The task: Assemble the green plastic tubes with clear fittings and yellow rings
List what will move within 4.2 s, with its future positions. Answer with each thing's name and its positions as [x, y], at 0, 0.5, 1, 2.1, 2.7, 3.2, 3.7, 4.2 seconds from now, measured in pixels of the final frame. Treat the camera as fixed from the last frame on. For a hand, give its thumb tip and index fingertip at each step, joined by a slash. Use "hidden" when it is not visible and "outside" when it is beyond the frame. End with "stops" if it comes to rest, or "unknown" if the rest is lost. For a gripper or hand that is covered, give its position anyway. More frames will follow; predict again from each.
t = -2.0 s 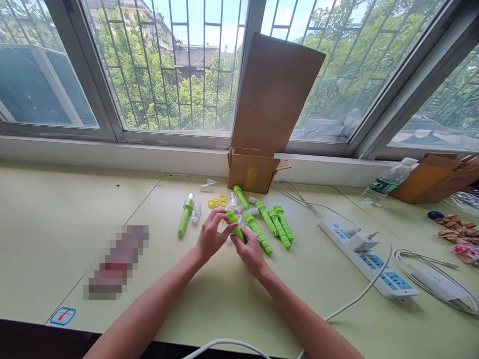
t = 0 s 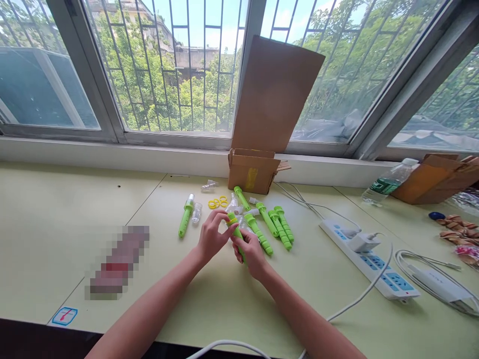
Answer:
right hand: [231, 236]/[235, 242] [232, 235]/[235, 243] [231, 235]/[232, 239] [233, 235]/[238, 243] [229, 235]/[233, 241] [235, 233]/[237, 243] [237, 233]/[238, 242] [233, 233]/[233, 229]

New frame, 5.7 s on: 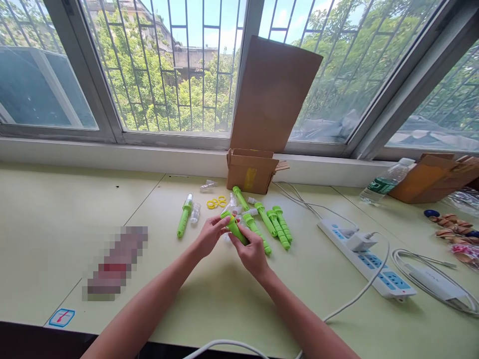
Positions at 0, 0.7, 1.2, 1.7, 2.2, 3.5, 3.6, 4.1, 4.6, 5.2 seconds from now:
green plastic tube with yellow ring: [235, 229] [234, 230] [229, 231] [231, 233] [232, 231] [239, 226] [239, 226] [241, 224] [245, 221] [244, 221]
left hand: [230, 218]/[237, 218] [231, 219]/[237, 219] [225, 218]/[234, 216] [226, 221]/[233, 220] [223, 215]/[232, 217] [223, 219]/[219, 200] [222, 219]/[219, 202] [229, 228]/[230, 215] [235, 238]/[234, 223] [228, 228]/[233, 219]
right hand: [231, 235]/[228, 224] [231, 234]/[229, 223] [227, 239]/[224, 225] [229, 240]/[226, 222] [232, 238]/[231, 219] [238, 232]/[237, 216] [238, 232]/[237, 216] [240, 230]/[240, 215] [244, 228]/[245, 213] [243, 228]/[245, 213]

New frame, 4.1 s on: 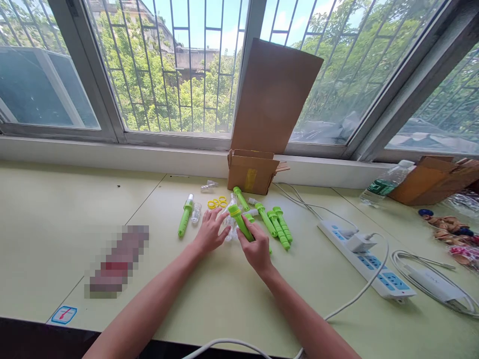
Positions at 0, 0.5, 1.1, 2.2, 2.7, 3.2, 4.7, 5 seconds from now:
left hand: [229, 228]/[230, 215] [236, 238]/[234, 223] [228, 228]/[234, 219] [217, 216]/[226, 208] [220, 216]/[223, 207] [218, 215]/[221, 204] [221, 213]/[216, 203] [218, 210]/[220, 203]

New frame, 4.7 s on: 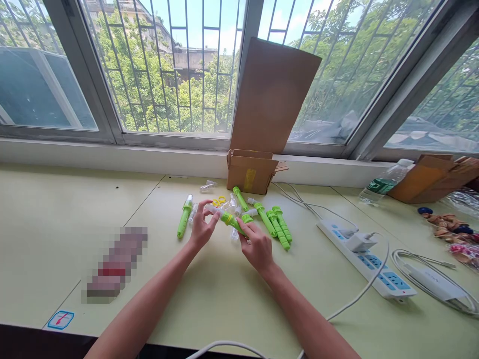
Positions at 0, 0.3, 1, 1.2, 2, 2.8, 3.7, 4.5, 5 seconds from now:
green plastic tube with yellow ring: [237, 224] [236, 225] [236, 228] [235, 228] [237, 229] [240, 229] [242, 228] [233, 232] [231, 234]
short clear plastic fitting: [216, 212] [217, 213] [217, 210] [217, 210] [226, 208] [231, 210] [234, 207] [219, 216] [215, 219]
small clear plastic cap fitting: hidden hidden hidden hidden hidden hidden [213, 214] [192, 206] [201, 208]
left hand: [220, 214]/[215, 203] [217, 211]/[220, 203] [219, 211]/[217, 201] [219, 211]/[218, 201] [211, 213]/[217, 205] [216, 232]/[220, 230] [216, 217]/[217, 204] [194, 205]/[190, 198] [206, 205]/[204, 201]
right hand: [242, 233]/[236, 218] [242, 234]/[237, 218] [238, 235]/[237, 227] [236, 235]/[234, 227] [232, 235]/[233, 231] [234, 233]/[236, 231] [236, 230]/[238, 228] [231, 239]/[230, 232] [229, 243]/[228, 233]

